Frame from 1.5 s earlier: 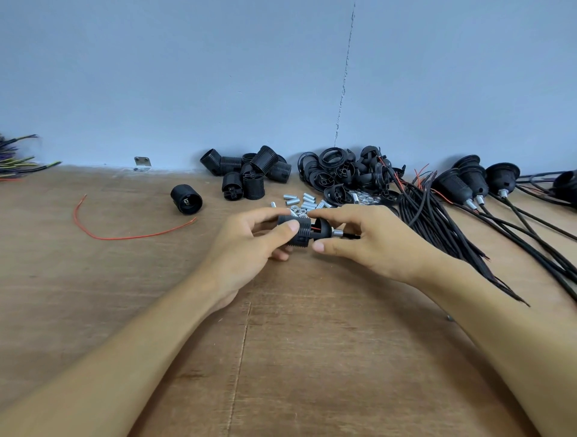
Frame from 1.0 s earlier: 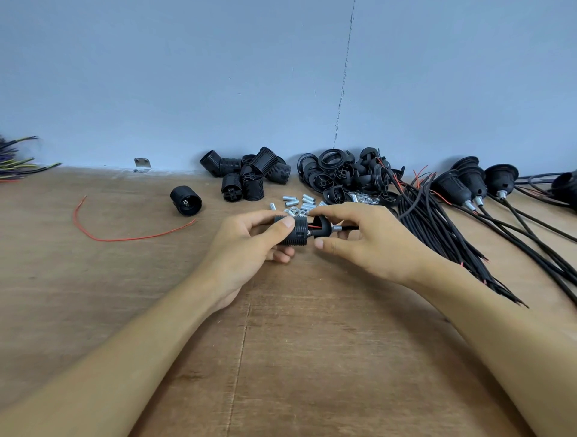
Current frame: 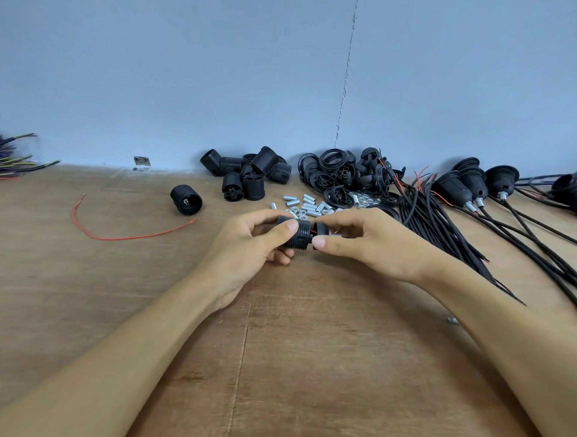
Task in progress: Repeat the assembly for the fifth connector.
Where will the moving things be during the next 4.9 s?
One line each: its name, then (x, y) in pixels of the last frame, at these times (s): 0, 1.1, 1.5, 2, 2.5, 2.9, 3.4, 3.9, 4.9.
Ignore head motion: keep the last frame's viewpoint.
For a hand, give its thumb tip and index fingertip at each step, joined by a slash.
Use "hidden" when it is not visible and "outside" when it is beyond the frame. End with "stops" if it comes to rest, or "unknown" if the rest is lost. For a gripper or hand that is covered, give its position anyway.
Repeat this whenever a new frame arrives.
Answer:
black threaded lamp socket with cable: (301, 233) (298, 236) (299, 235) (302, 232) (305, 229) (317, 241) (318, 249) (317, 245) (309, 226)
black plastic shade ring: hidden (380, 214) (380, 214) (380, 214) (380, 214) (382, 215) (307, 202) (270, 211) (286, 225)
left hand: (293, 225)/(297, 218) (296, 227)/(301, 221) (298, 225)/(303, 219) (302, 224)/(304, 214) (298, 227)/(296, 205) (314, 243)/(308, 222) (312, 212)/(314, 193) (290, 212)/(264, 229) (284, 207)/(293, 208)
right hand: (314, 242)/(307, 234) (311, 241)/(300, 229) (311, 240)/(299, 229) (303, 238)/(297, 223) (303, 239)/(306, 221) (365, 223)/(369, 223) (309, 218)/(308, 213) (311, 253)/(307, 224) (311, 239)/(305, 206)

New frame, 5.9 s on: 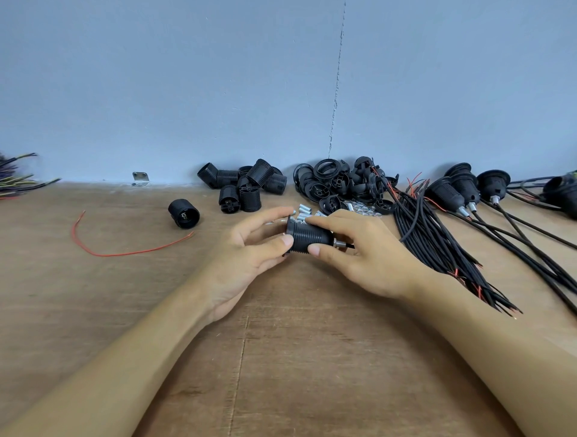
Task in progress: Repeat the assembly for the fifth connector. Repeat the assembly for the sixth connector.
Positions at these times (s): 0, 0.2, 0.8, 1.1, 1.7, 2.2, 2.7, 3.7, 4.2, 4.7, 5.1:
black threaded lamp socket with cable: (309, 236) (305, 239) (309, 234) (309, 236) (306, 239) (303, 243) (303, 243) (274, 202) (409, 163) (430, 188) (424, 188)
black plastic shade ring: (288, 234) (283, 239) (288, 230) (288, 236) (285, 238) (284, 244) (285, 244) (262, 201) (397, 160) (423, 184) (427, 184)
left hand: (291, 243)/(295, 213) (289, 234)/(290, 222) (290, 241)/(288, 217) (286, 218)/(280, 221) (248, 187)/(276, 206) (242, 189)/(277, 209) (239, 189)/(275, 208) (252, 195)/(284, 210) unknown
right hand: (311, 246)/(302, 218) (308, 246)/(301, 221) (311, 240)/(303, 214) (312, 241)/(307, 215) (309, 244)/(303, 217) (308, 247)/(299, 219) (306, 248)/(297, 220) (300, 213)/(278, 194) (413, 170)/(424, 159) (432, 201)/(448, 184) (410, 204)/(418, 181)

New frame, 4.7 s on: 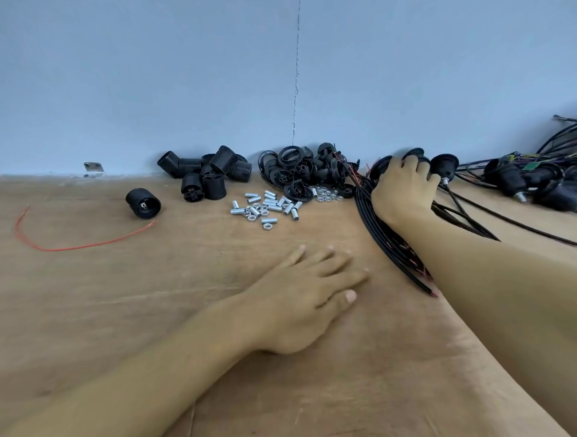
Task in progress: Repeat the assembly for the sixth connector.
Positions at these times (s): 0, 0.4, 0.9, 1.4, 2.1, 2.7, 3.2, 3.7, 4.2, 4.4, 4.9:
silver threaded metal tube: hidden hidden hidden hidden (234, 215) (234, 215) (240, 220) (246, 224) (252, 229) (266, 228) (263, 221)
left hand: (356, 291)/(375, 266) (303, 245)/(311, 226) (285, 242)/(289, 224) (289, 241)/(273, 227) (263, 236)/(231, 245) (237, 244)/(227, 252) (238, 222)/(234, 231) (241, 221)/(239, 226) (250, 232)/(254, 227) (264, 235)/(266, 226) (262, 227)/(263, 222)
right hand: (388, 184)/(403, 167) (369, 187)/(375, 165) (375, 178)/(394, 171) (377, 181)/(392, 172) (275, 213)/(277, 208) (245, 220)/(238, 210) (249, 219)/(254, 219) (266, 220)/(261, 217) (273, 207)/(271, 217) (272, 219)/(265, 215) (273, 226)/(267, 215)

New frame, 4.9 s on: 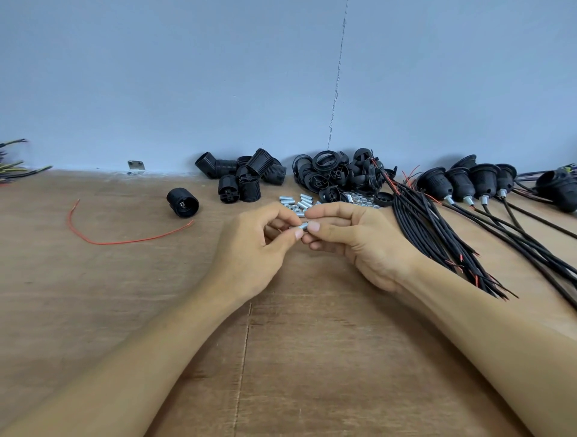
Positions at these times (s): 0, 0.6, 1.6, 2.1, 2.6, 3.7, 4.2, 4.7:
left hand: (300, 232)/(303, 227) (295, 234)/(299, 230) (297, 233)/(302, 227) (295, 230)/(300, 225) (296, 225)/(298, 224) (297, 223)/(303, 215) stops
right hand: (313, 231)/(306, 220) (312, 233)/(305, 222) (312, 219)/(303, 227) (311, 230)/(302, 222) (312, 223)/(302, 221) (314, 220)/(301, 219) (314, 217)/(302, 221) (312, 221)/(300, 222)

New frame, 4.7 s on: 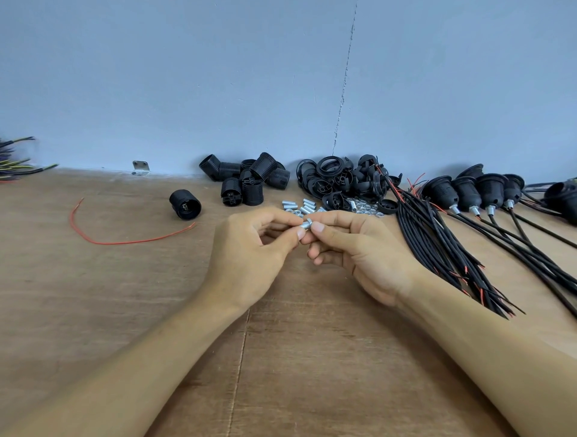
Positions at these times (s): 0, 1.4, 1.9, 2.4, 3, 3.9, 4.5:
silver threaded metal tube: (305, 225) (315, 233) (299, 224) (302, 221) (298, 219) (295, 217) (295, 233)
small silver nut: (309, 223) (323, 231) (304, 222) (305, 220) (302, 218) (299, 216) (298, 233)
left hand: (300, 230)/(305, 222) (310, 238)/(319, 226) (297, 228)/(303, 220) (300, 227)/(305, 218) (295, 225)/(299, 216) (291, 221)/(296, 214) (292, 232)/(296, 229)
right hand: (314, 227)/(302, 227) (316, 202)/(332, 242) (323, 204)/(305, 232) (322, 203)/(303, 238) (325, 205)/(302, 234) (322, 210)/(305, 230) (336, 206)/(345, 201)

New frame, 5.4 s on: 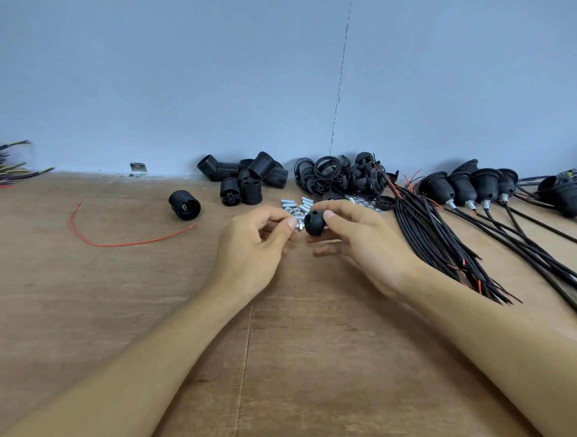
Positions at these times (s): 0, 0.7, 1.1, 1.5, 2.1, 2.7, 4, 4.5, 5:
silver threaded metal tube: (298, 223) (302, 224) (305, 230) (306, 230) (308, 236) (303, 235) (311, 235) (312, 230) (314, 240)
small silver nut: (300, 224) (305, 225) (308, 230) (312, 231) (311, 236) (308, 234) (314, 234) (315, 230) (319, 239)
black domed socket cap: (315, 223) (314, 229) (318, 232) (323, 231) (321, 235) (320, 231) (325, 233) (324, 226) (328, 238)
left hand: (291, 218)/(299, 221) (296, 221)/(301, 223) (302, 231)/(302, 223) (308, 234)/(308, 222) (306, 228)/(304, 235) (302, 225)/(301, 238) (311, 231)/(307, 241) (308, 224)/(308, 249) (312, 241)/(302, 252)
right hand: (325, 215)/(311, 211) (325, 221)/(312, 213) (326, 216)/(313, 221) (328, 213)/(315, 222) (325, 216)/(312, 226) (325, 216)/(312, 216) (327, 216)/(313, 222) (330, 214)/(315, 213) (324, 217)/(315, 238)

